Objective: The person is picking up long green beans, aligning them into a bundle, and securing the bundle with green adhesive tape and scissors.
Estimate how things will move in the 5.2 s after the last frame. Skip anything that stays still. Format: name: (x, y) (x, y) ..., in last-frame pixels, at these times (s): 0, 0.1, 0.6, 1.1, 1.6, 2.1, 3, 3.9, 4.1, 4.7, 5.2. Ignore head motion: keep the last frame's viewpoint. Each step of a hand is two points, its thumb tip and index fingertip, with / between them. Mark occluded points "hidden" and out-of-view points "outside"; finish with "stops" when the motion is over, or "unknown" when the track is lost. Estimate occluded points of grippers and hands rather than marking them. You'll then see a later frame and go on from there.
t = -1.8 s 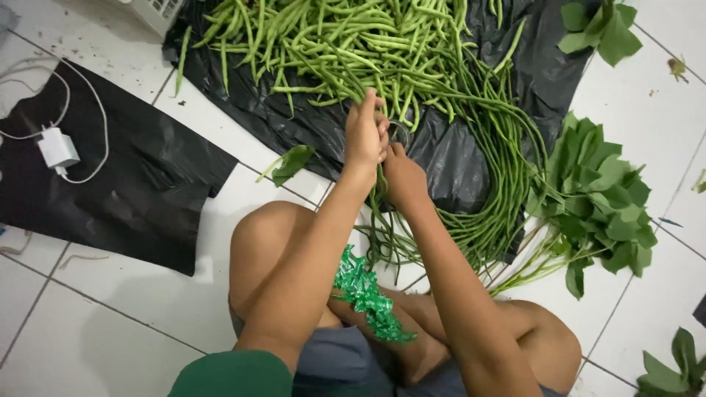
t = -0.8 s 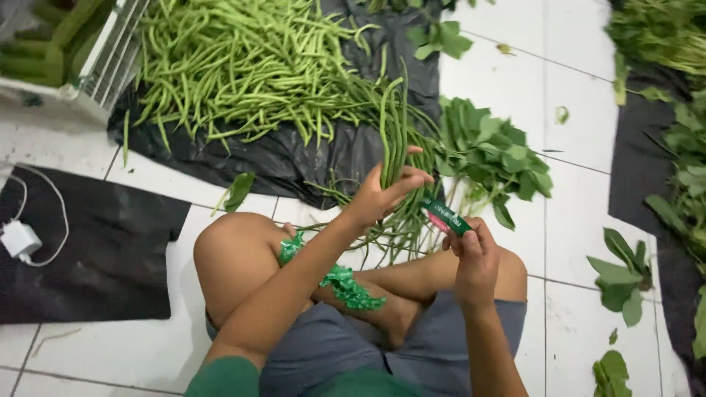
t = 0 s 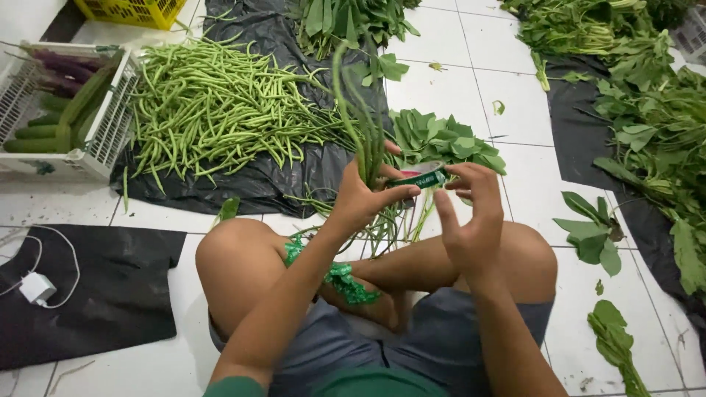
bundle of long green beans: (370, 176) (368, 171) (339, 153) (344, 154) (337, 155) (346, 172) (349, 167) (354, 174) stops
roll of green tape: (416, 176) (413, 168) (378, 134) (380, 141) (380, 141) (370, 156) (362, 153) (361, 153) (361, 154) (360, 158) (360, 161)
left hand: (419, 191)/(400, 151) (418, 186)/(395, 145) (380, 158)/(358, 138) (377, 160)/(362, 150) (360, 145)/(351, 147) (337, 146)/(344, 147) (333, 142)/(346, 151) (340, 146)/(351, 158) stops
right hand: (436, 189)/(446, 168) (422, 187)/(442, 160) (393, 137)/(397, 133) (397, 152)/(400, 160) (409, 150)/(407, 159) (376, 172)/(380, 175) (365, 170)/(369, 174) (357, 178)/(360, 177) (355, 182)/(359, 177) (355, 178)/(354, 174) (359, 172)/(363, 165)

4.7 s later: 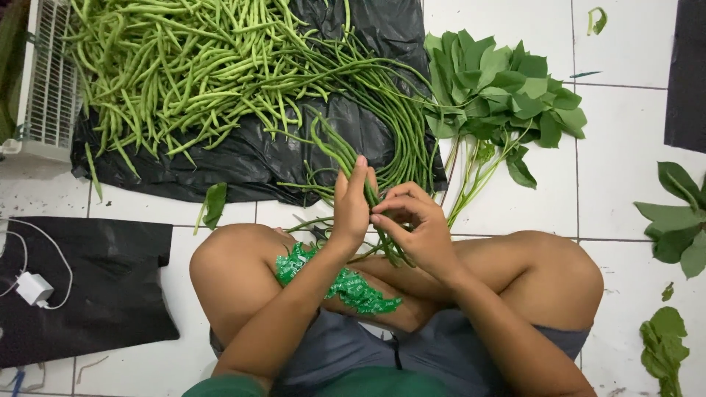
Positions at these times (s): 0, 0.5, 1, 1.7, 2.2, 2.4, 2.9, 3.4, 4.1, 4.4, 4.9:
bundle of long green beans: (373, 201) (381, 200) (387, 192) (401, 184) (415, 183) (418, 183) (424, 183) (421, 180) (407, 192) (411, 195) (418, 187)
roll of green tape: (381, 203) (380, 207) (378, 208) (386, 210) (400, 201) (402, 198) (407, 196) (407, 191) (392, 205) (406, 183) (436, 164)
left hand: (357, 160)/(370, 181) (360, 158)/(376, 165) (377, 161)/(381, 163) (402, 174)/(385, 163) (409, 191)/(398, 195) (406, 185)/(401, 211) (408, 185)/(401, 214) (404, 186)/(394, 221) (397, 195)/(412, 201) (372, 162)/(379, 178) (417, 177)/(407, 166)
right hand: (375, 215)/(373, 207) (380, 209)/(389, 194) (387, 203)/(395, 186) (406, 194)/(401, 184) (418, 187)/(409, 180) (425, 183)/(415, 179) (430, 180)/(418, 181) (425, 176)/(419, 171) (401, 209)/(390, 178) (411, 184)/(414, 210) (427, 173)/(425, 173)

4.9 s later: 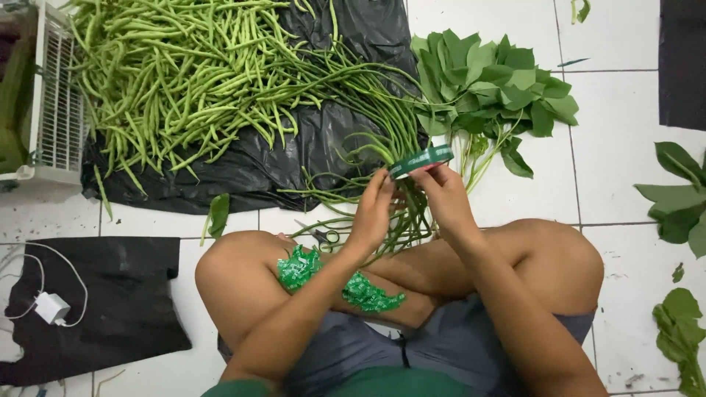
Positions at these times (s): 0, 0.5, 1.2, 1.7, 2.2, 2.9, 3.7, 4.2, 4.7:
bundle of long green beans: (404, 185) (393, 183) (382, 179) (382, 179) (330, 159) (222, 173) (221, 174) (259, 170) (301, 167)
roll of green tape: (420, 162) (411, 158) (422, 159) (423, 163) (365, 147) (253, 177) (250, 177) (296, 170) (337, 161)
scissors with black and green handles: (322, 236) (322, 236) (322, 236) (322, 236) (322, 236) (285, 231) (291, 228) (344, 189) (435, 192)
left hand: (398, 176)/(392, 167) (384, 174)/(396, 168) (382, 174)/(386, 167) (388, 178)/(390, 163) (332, 156)/(332, 144) (219, 166)/(231, 162) (221, 164)/(224, 172) (260, 159)/(265, 162) (300, 153)/(305, 153)
right hand: (411, 171)/(410, 172) (415, 170)/(413, 150) (425, 159)/(424, 157) (415, 154)/(412, 149) (387, 172)/(383, 168) (298, 220)/(306, 214) (301, 203)/(305, 196) (395, 169)/(394, 161) (483, 159)/(473, 158)

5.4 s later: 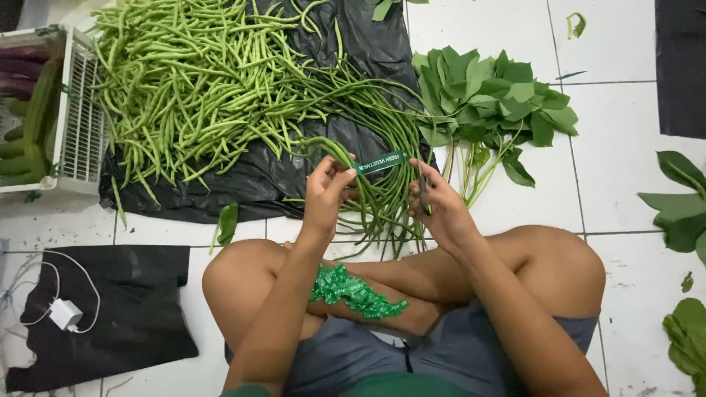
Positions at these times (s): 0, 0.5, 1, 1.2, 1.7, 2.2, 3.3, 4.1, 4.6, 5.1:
bundle of long green beans: (354, 173) (353, 170) (353, 170) (356, 172) (358, 173) (358, 174) (358, 174) (351, 174) (343, 179) (361, 192)
roll of green tape: (382, 163) (385, 164) (381, 163) (384, 167) (385, 168) (385, 168) (385, 162) (377, 160) (378, 166) (386, 184)
scissors with black and green handles: (422, 190) (402, 198) (390, 217) (391, 217) (389, 213) (387, 209) (386, 209) (397, 202) (390, 198) (391, 188)
left hand: (353, 169)/(355, 159) (351, 164)/(354, 152) (350, 163)/(354, 155) (353, 168)/(357, 159) (354, 170)/(357, 162) (356, 168)/(360, 162) (356, 170)/(360, 160) (348, 165)/(354, 160) (351, 176)/(352, 170) (375, 186)/(374, 192)
right hand: (421, 199)/(412, 160) (390, 207)/(388, 196) (388, 238)/(393, 220) (394, 234)/(392, 227) (402, 225)/(396, 227) (399, 221)/(394, 225) (386, 226)/(386, 219) (396, 215)/(398, 208) (383, 210)/(392, 197) (382, 187)/(387, 184)

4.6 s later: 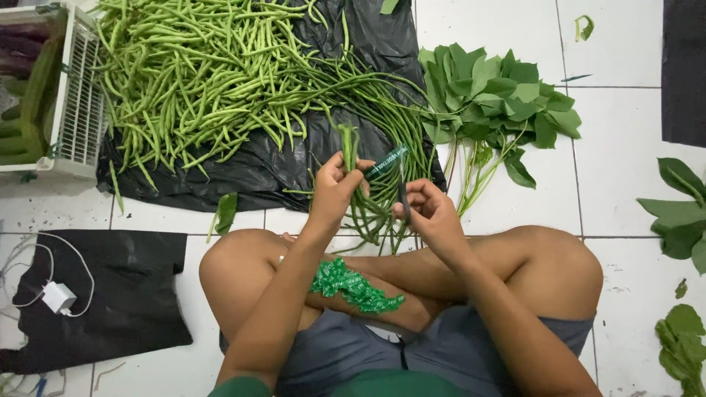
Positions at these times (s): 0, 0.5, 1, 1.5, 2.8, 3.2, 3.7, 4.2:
bundle of long green beans: (352, 174) (372, 187) (342, 169) (304, 157) (323, 190) (334, 240) (351, 224) (369, 171)
roll of green tape: (387, 163) (397, 181) (373, 145) (348, 144) hidden (350, 151) stops
scissors with black and green handles: (404, 194) (411, 183) (376, 154) hidden hidden hidden hidden (329, 171)
left hand: (360, 172)/(361, 165) (386, 183)/(385, 188) (339, 165)/(341, 174) (297, 150)/(301, 155) (308, 178)/(320, 171) (282, 196)/(284, 187) (252, 169)/(266, 192) (273, 137)/(292, 144)
right hand: (392, 207)/(401, 194) (391, 184)/(396, 181) (358, 160)/(369, 154) (344, 152)/(344, 156) (331, 250)/(343, 266) (390, 265)/(383, 254) (430, 240)/(425, 238) (440, 186)/(459, 186)

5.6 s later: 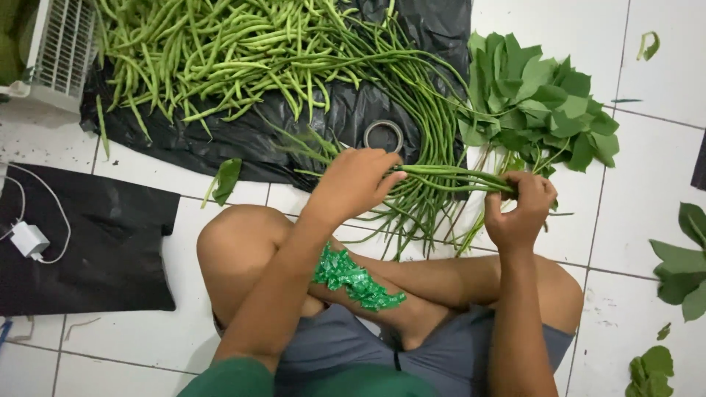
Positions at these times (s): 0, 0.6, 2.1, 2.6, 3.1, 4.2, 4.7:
bundle of long green beans: (397, 171) (289, 105) (303, 149) stops
loose bunch of dark green long beans: (436, 124) (436, 124) (436, 124) (436, 124) (437, 143) (465, 148) (461, 156)
left hand: (401, 172)/(398, 163) (291, 136)/(271, 136) (374, 202)/(372, 176) (371, 201)/(368, 173) (364, 201)/(371, 169) (377, 167)/(364, 154) (369, 172)/(358, 155)
right hand: (497, 190)/(499, 184) (314, 41)/(286, 3) (391, 221)/(387, 215) (431, 208)/(407, 186) (430, 216)/(411, 191) (469, 196)/(458, 177) (435, 225)/(423, 202)

